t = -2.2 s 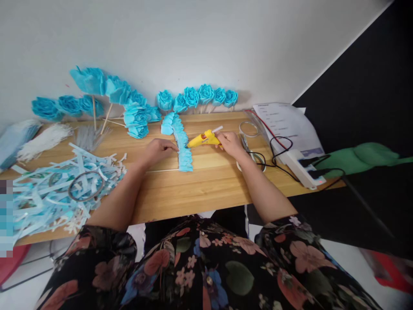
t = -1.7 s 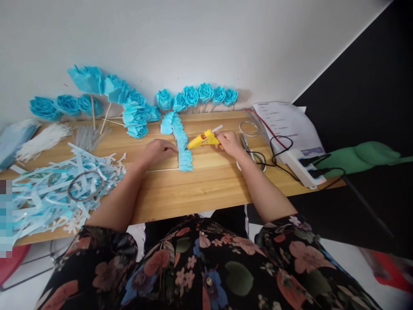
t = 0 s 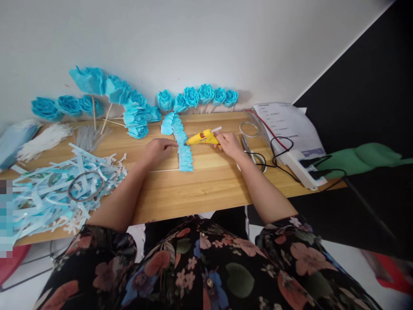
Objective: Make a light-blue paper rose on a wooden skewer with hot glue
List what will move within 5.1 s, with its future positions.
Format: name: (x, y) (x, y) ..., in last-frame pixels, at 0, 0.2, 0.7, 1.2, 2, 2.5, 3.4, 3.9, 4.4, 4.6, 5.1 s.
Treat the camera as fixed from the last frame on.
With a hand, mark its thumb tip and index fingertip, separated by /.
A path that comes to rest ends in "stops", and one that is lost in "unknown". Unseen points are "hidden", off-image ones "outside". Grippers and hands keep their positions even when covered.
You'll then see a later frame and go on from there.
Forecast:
yellow hot glue gun: (205, 137) (205, 137) (205, 137) (210, 130) (207, 132) (203, 135) (206, 132) (204, 133) stops
left hand: (169, 147)/(178, 146) (170, 147)/(178, 148) (169, 147)/(178, 148) (170, 147)/(179, 144) (170, 146)/(179, 143) (169, 146)/(175, 139) (170, 146)/(177, 142) (170, 146)/(177, 142) (166, 142)/(173, 138) (158, 133)/(161, 129) (166, 133)/(164, 129)
right hand: (214, 129)/(215, 147) (213, 129)/(215, 147) (214, 128)/(215, 147) (220, 123)/(217, 141) (216, 126)/(215, 143) (212, 130)/(212, 145) (217, 125)/(215, 144) (214, 127)/(215, 144) (213, 128)/(213, 145) stops

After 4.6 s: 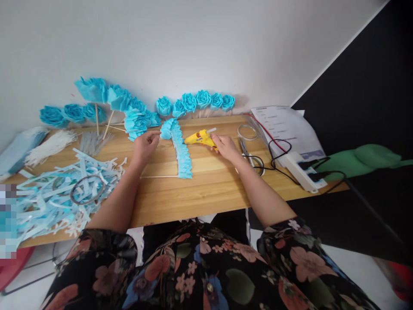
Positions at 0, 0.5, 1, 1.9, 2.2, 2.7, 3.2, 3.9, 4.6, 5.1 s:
left hand: (158, 137)/(161, 134) (165, 137)/(163, 134) (164, 136)/(164, 137) (161, 135)/(158, 142) (162, 135)/(159, 141) (160, 133)/(156, 139) (156, 115)/(152, 122) (152, 116)/(152, 121) (151, 116)/(150, 103) unknown

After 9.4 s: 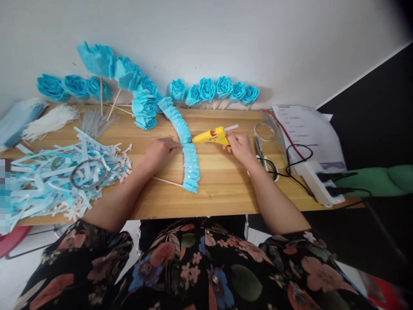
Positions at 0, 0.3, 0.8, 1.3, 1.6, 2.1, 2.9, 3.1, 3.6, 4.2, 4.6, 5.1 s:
yellow hot glue gun: (216, 136) (215, 137) (215, 133) (214, 135) (215, 134) (213, 134) (215, 132) (215, 132) (214, 133) (221, 127) (216, 129) (214, 131)
right hand: (224, 130)/(224, 148) (223, 130)/(224, 149) (224, 130)/(221, 147) (223, 129)/(222, 147) (225, 129)/(223, 147) (222, 130)/(222, 149) (225, 128)/(223, 148) (225, 128)/(222, 147) (223, 129)/(222, 148) (231, 120)/(226, 139) (226, 124)/(223, 143) (225, 124)/(222, 144)

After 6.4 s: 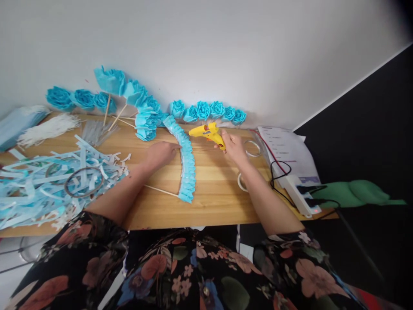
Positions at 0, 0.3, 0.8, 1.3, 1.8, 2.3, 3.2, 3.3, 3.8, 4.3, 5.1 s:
yellow hot glue gun: (210, 132) (211, 140) (207, 143) (210, 142) (208, 143) (207, 143) (210, 142) (211, 140) (206, 142) (211, 139) (211, 140)
right hand: (221, 129)/(217, 147) (220, 137)/(217, 154) (216, 138)/(214, 156) (218, 138)/(216, 154) (218, 139)/(215, 155) (217, 140)/(215, 156) (219, 139)/(217, 156) (220, 137)/(217, 154) (215, 139)/(213, 156) (222, 137)/(217, 153) (221, 137)/(217, 153)

